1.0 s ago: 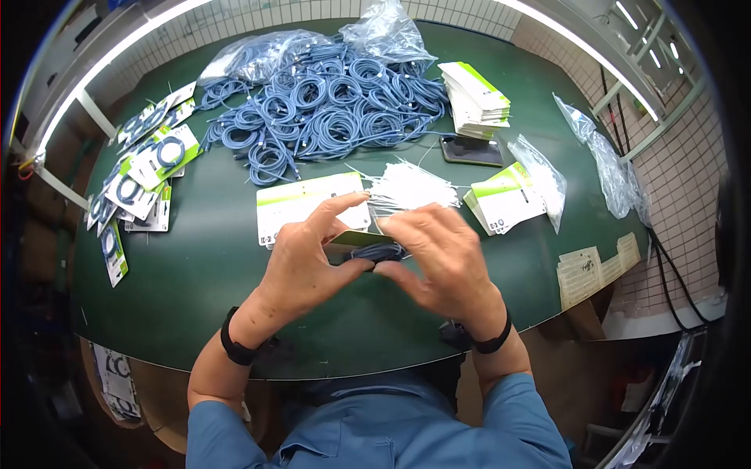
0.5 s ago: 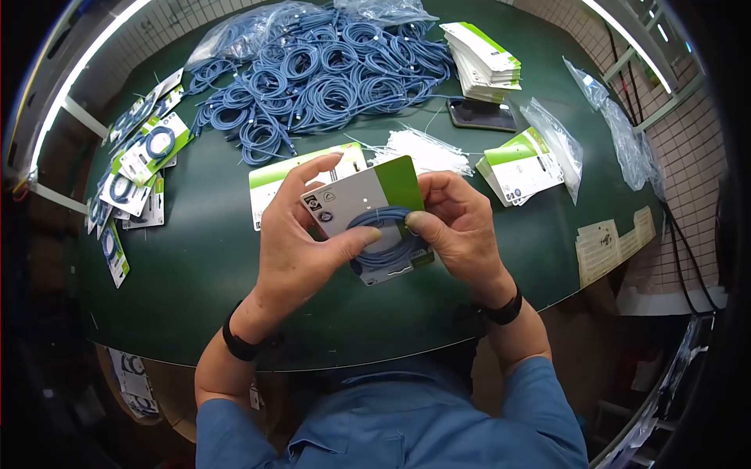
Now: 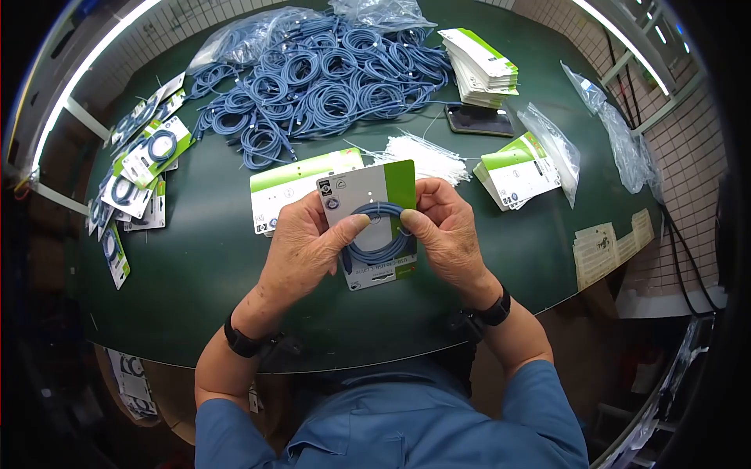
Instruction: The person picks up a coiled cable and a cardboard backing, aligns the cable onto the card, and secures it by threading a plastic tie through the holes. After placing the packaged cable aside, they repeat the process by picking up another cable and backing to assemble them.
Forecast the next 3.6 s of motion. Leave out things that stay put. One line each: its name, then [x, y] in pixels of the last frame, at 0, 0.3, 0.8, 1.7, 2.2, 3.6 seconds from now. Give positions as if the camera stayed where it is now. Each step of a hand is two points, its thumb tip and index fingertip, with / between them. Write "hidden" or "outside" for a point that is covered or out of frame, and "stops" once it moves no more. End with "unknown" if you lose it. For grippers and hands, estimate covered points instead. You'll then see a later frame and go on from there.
green and white cardboard backing card: [371, 223] [375, 226] [376, 230] [367, 225] [358, 233] [302, 201]
coiled blue cable: [377, 233] [380, 238] [379, 236] [373, 234] [363, 243] hidden
left hand: [364, 219]/[363, 207] [371, 220]/[363, 201] [375, 220]/[362, 200] [359, 221]/[359, 203] [344, 227]/[345, 213] [289, 224]/[270, 212]
right hand: [402, 214]/[401, 188] [388, 222]/[395, 188] [386, 220]/[395, 202] [419, 193]/[413, 171] [425, 187]/[429, 178] [416, 169]/[419, 164]

